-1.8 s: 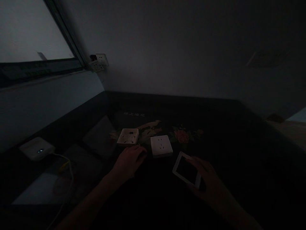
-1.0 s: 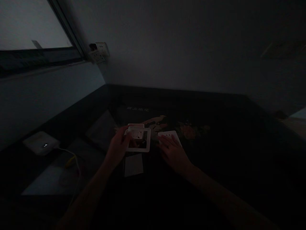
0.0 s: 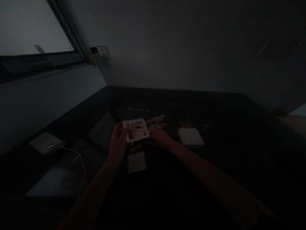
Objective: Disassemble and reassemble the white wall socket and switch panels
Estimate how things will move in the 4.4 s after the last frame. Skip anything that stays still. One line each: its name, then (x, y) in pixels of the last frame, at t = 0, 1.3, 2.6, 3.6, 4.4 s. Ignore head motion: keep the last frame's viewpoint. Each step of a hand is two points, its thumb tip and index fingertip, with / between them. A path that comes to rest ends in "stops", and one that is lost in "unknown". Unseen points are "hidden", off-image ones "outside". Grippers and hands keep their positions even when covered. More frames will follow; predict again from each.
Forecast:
white wall socket with back box: (191, 137) (191, 137) (201, 166) (208, 170) (215, 176)
white square cover frame: (136, 130) hidden (159, 128) stops
right hand: (147, 143)/(145, 137) (225, 177)/(219, 174) (205, 177)/(200, 152) (226, 184)/(218, 153) (213, 184)/(211, 156)

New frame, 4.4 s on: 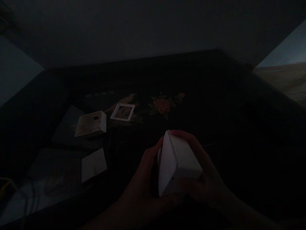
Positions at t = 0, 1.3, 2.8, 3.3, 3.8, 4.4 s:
white wall socket with back box: (177, 163) (169, 165) (169, 162) (168, 163) stops
left hand: (182, 199)/(162, 140) (160, 198)/(170, 154) (154, 193)/(168, 147) (156, 197)/(170, 151) (154, 197)/(169, 148) (152, 191)/(168, 146)
right hand: (172, 179)/(174, 135) (159, 185)/(162, 149) (162, 179)/(163, 149) (160, 181)/(161, 151) (162, 178)/(161, 150) (159, 184)/(160, 152)

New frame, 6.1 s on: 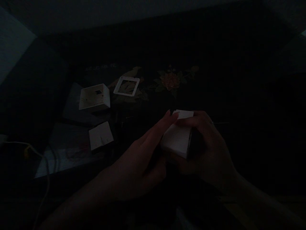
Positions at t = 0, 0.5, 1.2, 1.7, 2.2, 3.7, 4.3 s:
white wall socket with back box: (178, 135) (175, 138) (175, 138) (175, 137) (185, 139) (185, 129) (176, 132)
white square cover frame: hidden hidden hidden hidden (171, 135) (170, 127) (161, 134)
left hand: (161, 156)/(176, 115) (160, 167)/(175, 115) (159, 164)/(176, 117) (156, 164)/(183, 120) (177, 165)/(175, 105) (174, 154)/(173, 107) (170, 164)/(168, 102)
right hand: (168, 151)/(175, 127) (167, 153)/(173, 131) (166, 155)/(171, 131) (167, 150)/(172, 127) (176, 138)/(181, 115) (169, 152)/(181, 104) (167, 154)/(177, 109)

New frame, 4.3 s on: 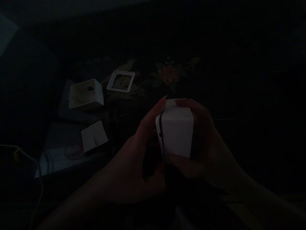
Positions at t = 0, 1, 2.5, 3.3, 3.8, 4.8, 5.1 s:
white wall socket with back box: (176, 131) (170, 131) (175, 118) (160, 133) (160, 132) (162, 132) (163, 131)
white square cover frame: (159, 134) (153, 135) (165, 107) (172, 127) (171, 129) hidden hidden
left hand: (170, 167)/(166, 96) (168, 165)/(171, 111) (164, 152)/(145, 88) (177, 168)/(157, 92) (178, 159)/(161, 96) (174, 152)/(172, 113) (175, 151)/(173, 118)
right hand: (167, 156)/(177, 105) (162, 161)/(170, 109) unknown

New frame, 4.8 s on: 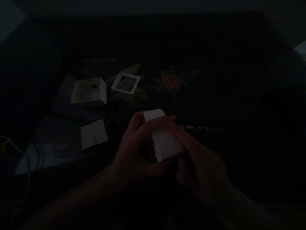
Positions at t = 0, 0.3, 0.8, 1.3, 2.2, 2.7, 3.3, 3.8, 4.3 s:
left hand: (172, 156)/(174, 119) (173, 155)/(174, 124) (169, 148)/(167, 121) (169, 146)/(165, 120) (171, 144)/(168, 125) (168, 145)/(166, 122) (171, 153)/(170, 119) (172, 154)/(175, 124) (170, 147)/(164, 118)
right hand: (178, 153)/(162, 122) (176, 153)/(162, 127) (173, 153)/(158, 120) (173, 154)/(161, 117) (173, 146)/(158, 120) (173, 145)/(159, 123) (177, 149)/(161, 125) (175, 151)/(158, 127) (171, 142)/(157, 118)

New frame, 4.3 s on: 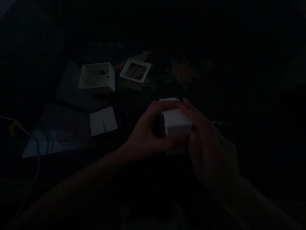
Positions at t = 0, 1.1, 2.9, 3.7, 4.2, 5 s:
white wall socket with back box: (175, 123) (160, 121) (161, 134) (167, 124) (186, 129) (179, 126)
white square cover frame: hidden (184, 71) (111, 65) (111, 58) stops
yellow and black screwdriver: (213, 123) (213, 123) (213, 123) (213, 123) (205, 119) (199, 117)
left hand: (188, 138)/(183, 108) (156, 105)/(157, 80) (158, 140)/(166, 86) (173, 122)/(159, 93) (179, 152)/(191, 103) (174, 140)/(175, 104)
right hand: (189, 133)/(177, 107) (188, 44)/(186, 45) (115, 56)/(117, 51) (176, 154)/(177, 104) (188, 148)/(183, 109) (208, 123)/(195, 115)

